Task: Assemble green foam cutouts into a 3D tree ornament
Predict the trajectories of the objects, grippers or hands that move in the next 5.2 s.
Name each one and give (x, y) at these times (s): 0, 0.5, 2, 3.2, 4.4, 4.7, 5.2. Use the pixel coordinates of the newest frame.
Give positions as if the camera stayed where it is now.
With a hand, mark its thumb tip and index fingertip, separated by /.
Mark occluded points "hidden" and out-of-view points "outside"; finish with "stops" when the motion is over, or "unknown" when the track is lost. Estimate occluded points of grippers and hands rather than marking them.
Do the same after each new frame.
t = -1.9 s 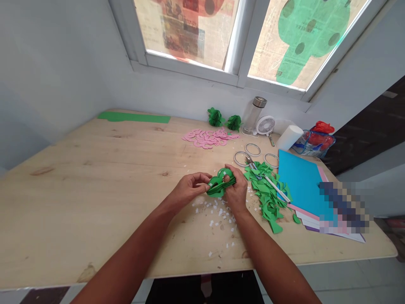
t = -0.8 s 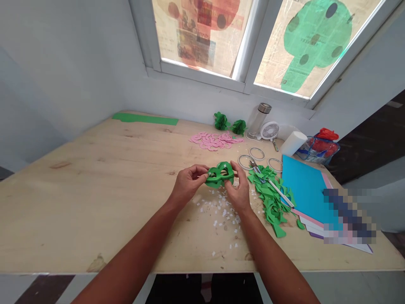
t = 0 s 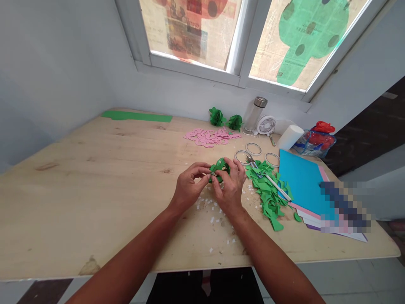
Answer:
layered green foam tree ornament: (219, 169) (219, 168) (212, 163) (217, 170) (215, 176) (213, 177) (212, 179)
left hand: (212, 176)/(213, 175) (212, 178)/(216, 179) (200, 167)/(199, 166) (205, 171)/(204, 171) (208, 174)/(206, 175) (205, 173)/(203, 175) (207, 176)/(210, 167)
right hand: (214, 177)/(214, 174) (217, 177)/(212, 177) (234, 172)/(231, 168) (233, 165)/(229, 160) (226, 171)/(226, 170) (224, 172)/(224, 171) (222, 175)/(221, 174)

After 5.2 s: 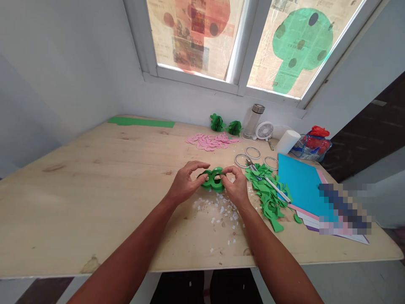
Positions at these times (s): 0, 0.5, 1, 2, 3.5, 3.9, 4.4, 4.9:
left hand: (208, 175)/(211, 168) (210, 178)/(213, 178) (211, 176)/(212, 177) (207, 174)/(208, 174) (207, 170)/(206, 170) (209, 171)/(207, 171) stops
right hand: (223, 176)/(222, 175) (219, 177)/(219, 176) (216, 178)/(215, 180) (223, 176)/(220, 177) (217, 180)/(219, 174) (219, 178)/(219, 176) (219, 178)/(217, 178) (218, 180)/(217, 170)

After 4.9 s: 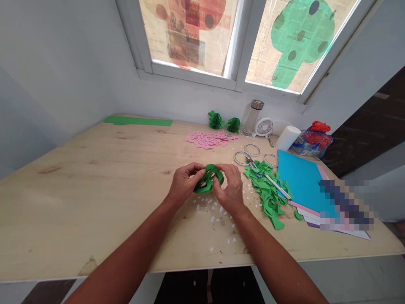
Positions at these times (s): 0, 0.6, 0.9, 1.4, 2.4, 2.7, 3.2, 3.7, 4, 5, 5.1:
layered green foam tree ornament: (208, 178) (208, 180) (210, 182) (211, 183) (211, 179) (212, 178) (217, 175) (216, 176) (217, 176) (211, 180) (209, 178)
left hand: (208, 172)/(207, 172) (208, 174)/(209, 175) (210, 176)/(211, 175) (211, 178)/(212, 177) (209, 178)/(210, 178) (212, 180)/(212, 175) (212, 179)/(213, 174) (208, 176)/(208, 179) (209, 180)/(207, 182) (207, 176)/(209, 176) (206, 174)/(207, 174)
right hand: (217, 179)/(215, 169) (219, 177)/(214, 168) (220, 176)/(214, 165) (219, 174)/(214, 165) (218, 175)/(214, 167) (221, 173)/(216, 167) (226, 172)/(221, 164) (224, 172)/(221, 164) (225, 172)/(222, 165) (216, 175)/(215, 167) (217, 175)/(216, 169)

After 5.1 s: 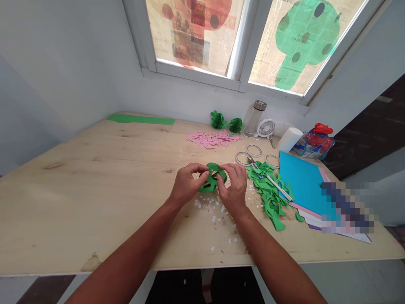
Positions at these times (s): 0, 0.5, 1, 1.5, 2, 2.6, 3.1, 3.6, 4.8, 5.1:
left hand: (208, 173)/(209, 173) (212, 175)/(214, 177) (214, 177)/(216, 178) (207, 168)/(205, 169) (206, 167)/(205, 167) (208, 168)/(207, 168) (214, 175)/(214, 176) (214, 175)/(215, 176) (212, 175)/(212, 164) (211, 172)/(210, 167)
right hand: (220, 175)/(219, 169) (216, 176)/(217, 179) (219, 177)/(217, 179) (234, 172)/(229, 170) (231, 172)/(226, 175) (223, 175)/(224, 162) (219, 175)/(220, 164) (219, 175)/(218, 168) (227, 170)/(226, 171) (230, 168)/(229, 169)

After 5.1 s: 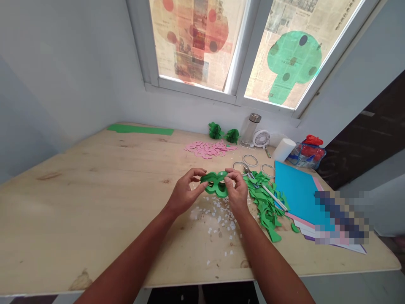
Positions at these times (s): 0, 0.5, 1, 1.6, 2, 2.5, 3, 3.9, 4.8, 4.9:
layered green foam tree ornament: (215, 183) (215, 186) (214, 190) (213, 179) (210, 173) (216, 174) stops
left hand: (208, 183)/(207, 178) (206, 181)/(208, 181) (206, 187)/(207, 189) (204, 183)/(207, 182) (201, 180)/(203, 179) (207, 184)/(210, 183) (208, 184)/(211, 184) (205, 180)/(208, 180) stops
right hand: (226, 179)/(225, 179) (225, 179)/(225, 179) (221, 182)/(221, 183) (227, 180)/(227, 176) (218, 184)/(216, 185) (209, 187)/(207, 187) (210, 186)/(210, 188) (213, 182)/(207, 187) stops

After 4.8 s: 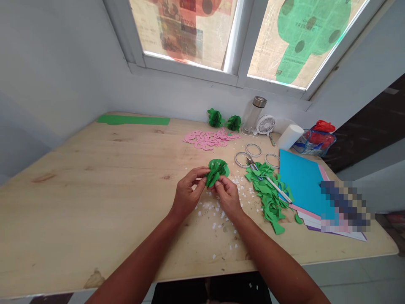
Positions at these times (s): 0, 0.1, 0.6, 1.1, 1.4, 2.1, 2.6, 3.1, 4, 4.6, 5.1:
left hand: (207, 180)/(211, 174) (207, 180)/(212, 176) (209, 181)/(211, 172) (208, 181)/(211, 182) (210, 183)/(214, 181) (208, 182)/(210, 182) (206, 181)/(208, 182) (210, 180)/(208, 180) (208, 183)/(206, 182) stops
right hand: (215, 181)/(211, 185) (215, 181)/(211, 185) (214, 181)/(210, 184) (212, 183)/(209, 183) (212, 182)/(212, 184) (212, 184)/(210, 181) (210, 185)/(208, 182) stops

